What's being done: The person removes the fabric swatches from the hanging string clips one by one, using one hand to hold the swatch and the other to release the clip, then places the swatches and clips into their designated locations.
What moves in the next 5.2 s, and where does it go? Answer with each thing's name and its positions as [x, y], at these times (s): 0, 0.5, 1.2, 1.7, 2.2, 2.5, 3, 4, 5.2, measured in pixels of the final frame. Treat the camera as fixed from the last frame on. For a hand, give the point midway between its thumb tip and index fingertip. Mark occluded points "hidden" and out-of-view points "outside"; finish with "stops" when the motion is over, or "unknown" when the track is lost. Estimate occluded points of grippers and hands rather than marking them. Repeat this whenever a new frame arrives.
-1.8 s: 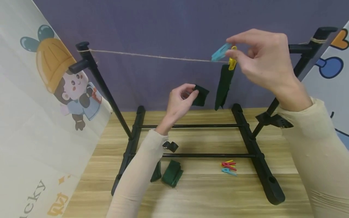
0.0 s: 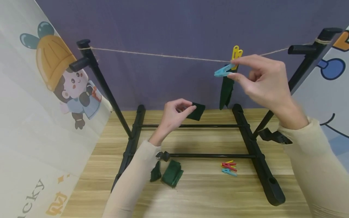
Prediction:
light blue clothespin: [224, 71] [225, 83] [229, 96] [231, 101] [233, 104] [234, 107] [236, 113] [238, 129] [237, 141]
small dark green fabric swatch: [196, 111] [194, 116] [194, 122] [194, 127] [193, 128] [192, 130] [192, 134] [195, 145] [195, 161]
left hand: [196, 107] [193, 111] [194, 117] [194, 122] [192, 125] [192, 127] [191, 130] [194, 142] [196, 158]
right hand: [234, 69] [233, 82] [238, 96] [240, 102] [242, 105] [243, 108] [244, 114] [248, 130] [246, 142]

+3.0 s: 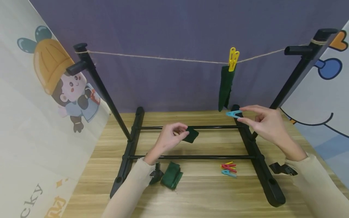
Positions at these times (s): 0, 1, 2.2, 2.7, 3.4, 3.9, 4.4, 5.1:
light blue clothespin: [234, 114] [236, 130] [236, 142] [239, 150] [244, 161] [243, 167] [243, 169] [243, 171]
small dark green fabric swatch: [191, 135] [193, 147] [193, 163] [194, 169] [193, 176] [190, 179] stops
left hand: [190, 132] [193, 144] [195, 160] [197, 166] [196, 173] [192, 176] [192, 175] [195, 166]
right hand: [243, 115] [246, 131] [245, 143] [249, 150] [254, 162] [253, 170] [252, 171] [250, 157]

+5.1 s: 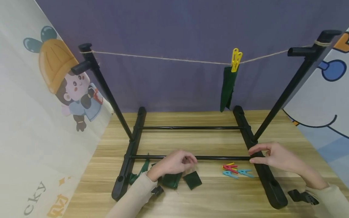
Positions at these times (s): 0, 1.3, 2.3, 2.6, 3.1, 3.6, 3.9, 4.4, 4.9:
left hand: [197, 166] [204, 138] [207, 128] [207, 126] [206, 120] [207, 114] [210, 110] [216, 103] [219, 93]
right hand: [252, 158] [248, 130] [244, 118] [244, 115] [243, 109] [246, 91] [247, 80] [251, 63] [246, 50]

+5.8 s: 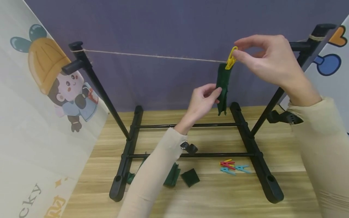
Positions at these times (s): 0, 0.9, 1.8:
yellow clothespin: [232, 58] [233, 57] [244, 43]
long dark green fabric swatch: [222, 88] [219, 87] [212, 97]
left hand: [224, 89] [218, 86] [213, 90]
right hand: [238, 48] [241, 50] [257, 33]

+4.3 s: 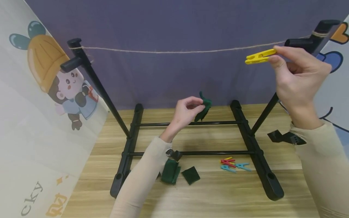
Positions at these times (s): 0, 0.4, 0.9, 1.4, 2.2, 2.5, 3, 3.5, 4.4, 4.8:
yellow clothespin: [260, 57] [262, 61] [260, 69] [255, 76] [247, 91] [246, 96] [243, 104] [240, 112] [241, 123] [240, 129]
long dark green fabric swatch: [204, 108] [209, 118] [206, 123] [206, 128] [206, 135] [206, 136] [206, 139] [205, 144] [207, 153] [208, 155]
left hand: [206, 105] [206, 110] [205, 115] [206, 121] [207, 127] [207, 129] [207, 131] [206, 136] [208, 144] [210, 147]
right hand: [277, 48] [278, 53] [274, 63] [268, 71] [258, 91] [258, 97] [255, 106] [252, 114] [251, 124] [249, 131]

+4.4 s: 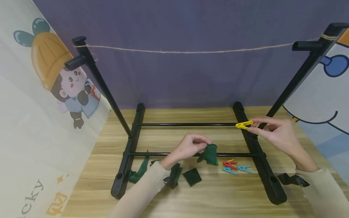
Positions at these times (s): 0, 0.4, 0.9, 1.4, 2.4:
yellow clothespin: [244, 125] [243, 131] [241, 141] [239, 148] [240, 161]
long dark green fabric swatch: [210, 154] [211, 157] [212, 159] [213, 162] [211, 172]
left hand: [211, 146] [213, 149] [214, 152] [214, 154] [212, 166]
right hand: [254, 127] [253, 134] [251, 143] [249, 148] [249, 162]

